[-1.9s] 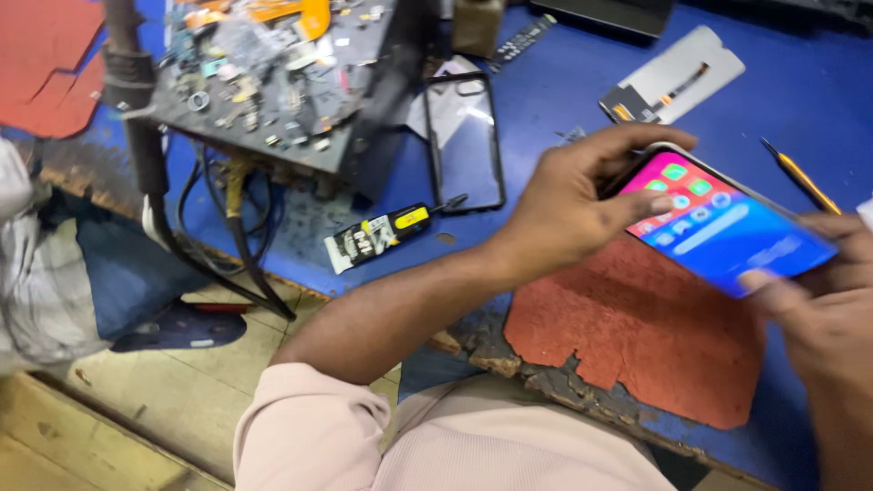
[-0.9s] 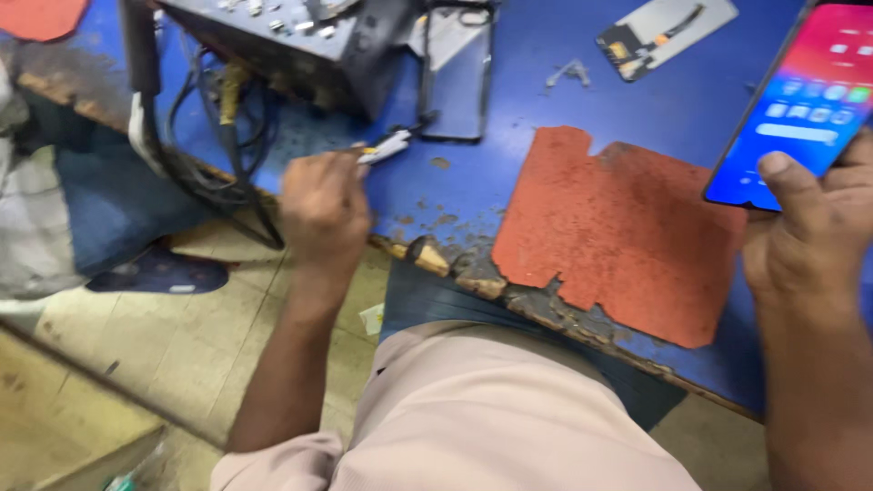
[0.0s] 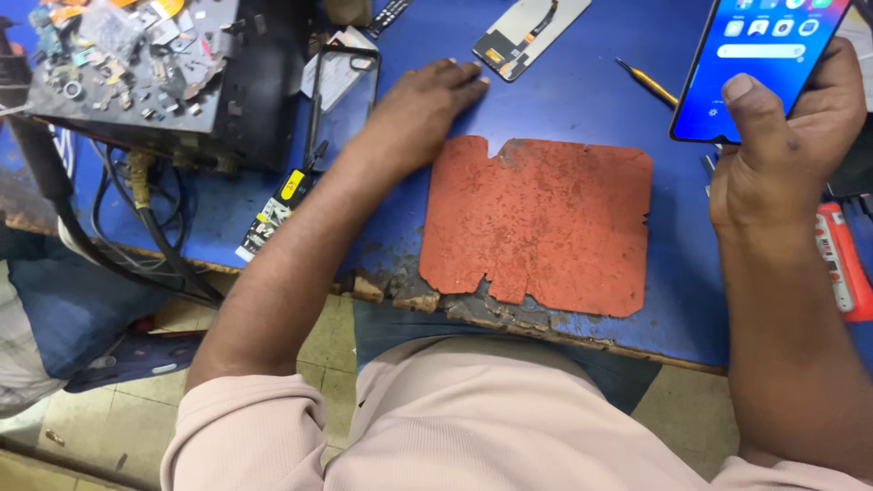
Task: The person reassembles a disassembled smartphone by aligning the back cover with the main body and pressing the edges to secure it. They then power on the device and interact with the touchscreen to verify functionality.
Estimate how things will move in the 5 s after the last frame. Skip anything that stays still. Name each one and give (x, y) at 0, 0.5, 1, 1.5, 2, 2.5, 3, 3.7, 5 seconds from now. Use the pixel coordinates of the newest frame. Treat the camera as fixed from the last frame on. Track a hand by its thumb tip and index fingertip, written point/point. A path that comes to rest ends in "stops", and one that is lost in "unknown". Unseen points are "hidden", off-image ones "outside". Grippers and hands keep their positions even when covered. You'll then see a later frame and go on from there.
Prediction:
smartphone with lit screen: (757, 48) (755, 58) (752, 68) (739, 67) (712, 74) (704, 82) (694, 92) (707, 82) (759, 83)
scrap of clear adhesive: (460, 86) (466, 90) (469, 82) (451, 104) (432, 125) (414, 146) (424, 138) (411, 170) hidden
left hand: (448, 105)/(482, 77) (463, 89)/(476, 77) (467, 63)/(465, 52) (457, 75)/(462, 65) (420, 125)/(427, 121) (400, 154)/(405, 150) (411, 152)/(412, 150) (398, 165)/(398, 162) (576, 89)/(587, 86)
right hand: (730, 81)/(773, 64) (728, 94)/(772, 75) (732, 96)/(773, 82) (713, 104)/(760, 68) (698, 112)/(734, 74) (696, 112)/(722, 75) (685, 121)/(716, 82) (698, 116)/(724, 82) (742, 104)/(785, 73)

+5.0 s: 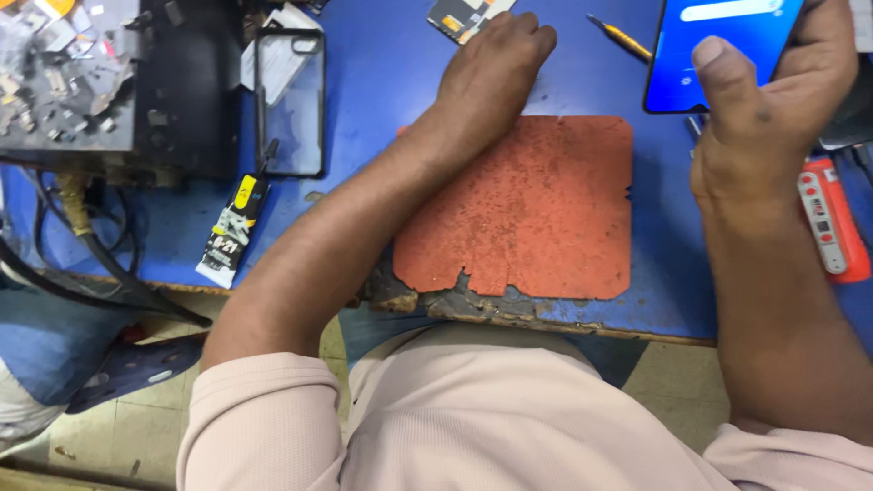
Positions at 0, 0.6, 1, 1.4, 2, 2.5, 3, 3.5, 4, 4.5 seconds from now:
smartphone with lit screen: (720, 30) (726, 41) (744, 44) (703, 21) (638, 61) (631, 108) (567, 72) (561, 90) (571, 104) (547, 127)
scrap of clear adhesive: hidden hidden hidden (367, 126) (277, 179) (206, 219) stops
left hand: (524, 51)/(535, 47) (540, 26)/(554, 15) (482, 2)/outside (338, 86)/(353, 119) (166, 239)/(150, 228) (114, 243)/(122, 240) (295, 219)/(289, 207) (524, 83)/(514, 6) (512, 110)/(518, 71) (511, 102)/(507, 96)
right hand: (702, 57)/(749, 15) (712, 49)/(759, 15) (730, 56)/(774, 19) (690, 60)/(720, 20) (632, 86)/(655, 47) (602, 115)/(630, 78) (582, 111)/(609, 77) (588, 124)/(620, 85) (597, 119)/(614, 90) (569, 139)/(577, 111)

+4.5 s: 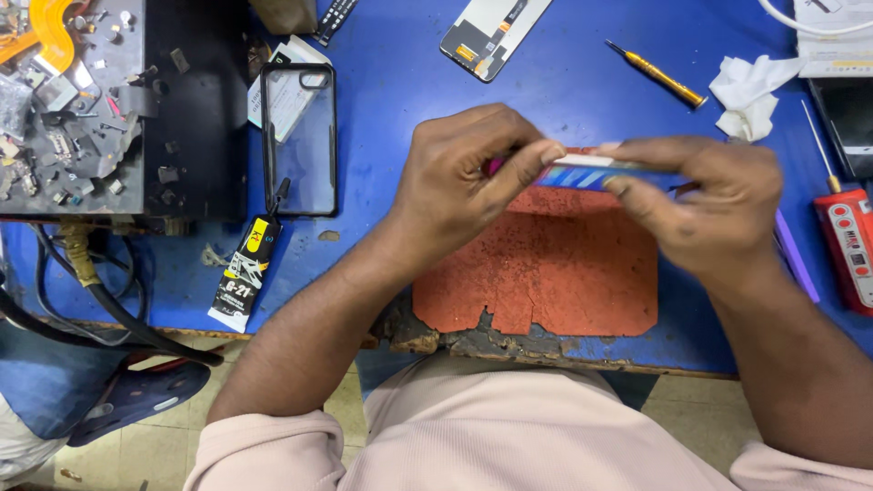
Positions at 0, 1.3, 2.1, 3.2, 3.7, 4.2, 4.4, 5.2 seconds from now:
smartphone with lit screen: (587, 170) (582, 188) (539, 35) (488, 52) (496, 101) (552, 148) (561, 163) (247, 59)
green rubber band: hidden hidden hidden hidden (602, 77) (668, 91) (693, 81) (436, 134)
pink rubber band: hidden hidden hidden hidden (594, 95) (586, 106) (583, 111) (571, 131)
left hand: (550, 147)/(545, 139) (507, 105)/(481, 99) (558, 51)/outside (501, 38)/(496, 1) (516, 93)/(525, 54) (568, 157)/(572, 124) (575, 167)/(577, 131) (117, 30)/(141, 9)
right hand: (608, 180)/(617, 152) (600, 176)/(606, 149) (362, 271)/(343, 236) unknown

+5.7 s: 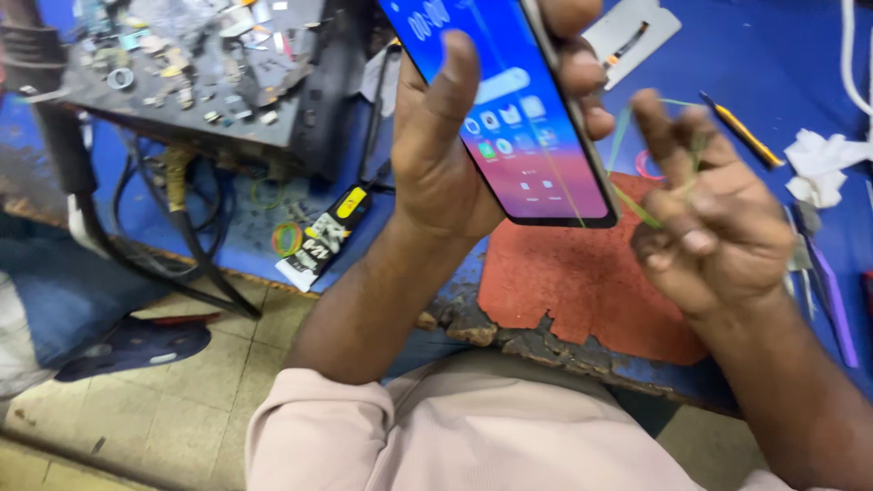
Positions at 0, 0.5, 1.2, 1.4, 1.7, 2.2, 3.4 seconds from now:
smartphone with lit screen: (502, 98) (619, 141) (634, 216) (631, 217) (614, 184) (606, 182) (633, 214)
green rubber band: (621, 170) (633, 180) (665, 214) (659, 215) (637, 189) (656, 169) (630, 195)
left hand: (451, 62)/(514, 58) (638, 161)/(648, 71) (654, 235)/(679, 168) (651, 236)/(677, 167) (643, 189)/(655, 110) (639, 171)/(670, 129) (634, 234)/(651, 186)
right hand: (711, 191)/(696, 132) (628, 221)/(622, 156) (673, 196)/(668, 170) (664, 199)/(664, 173) (677, 179)/(688, 160) (597, 233)/(600, 224) (657, 194)/(676, 166)

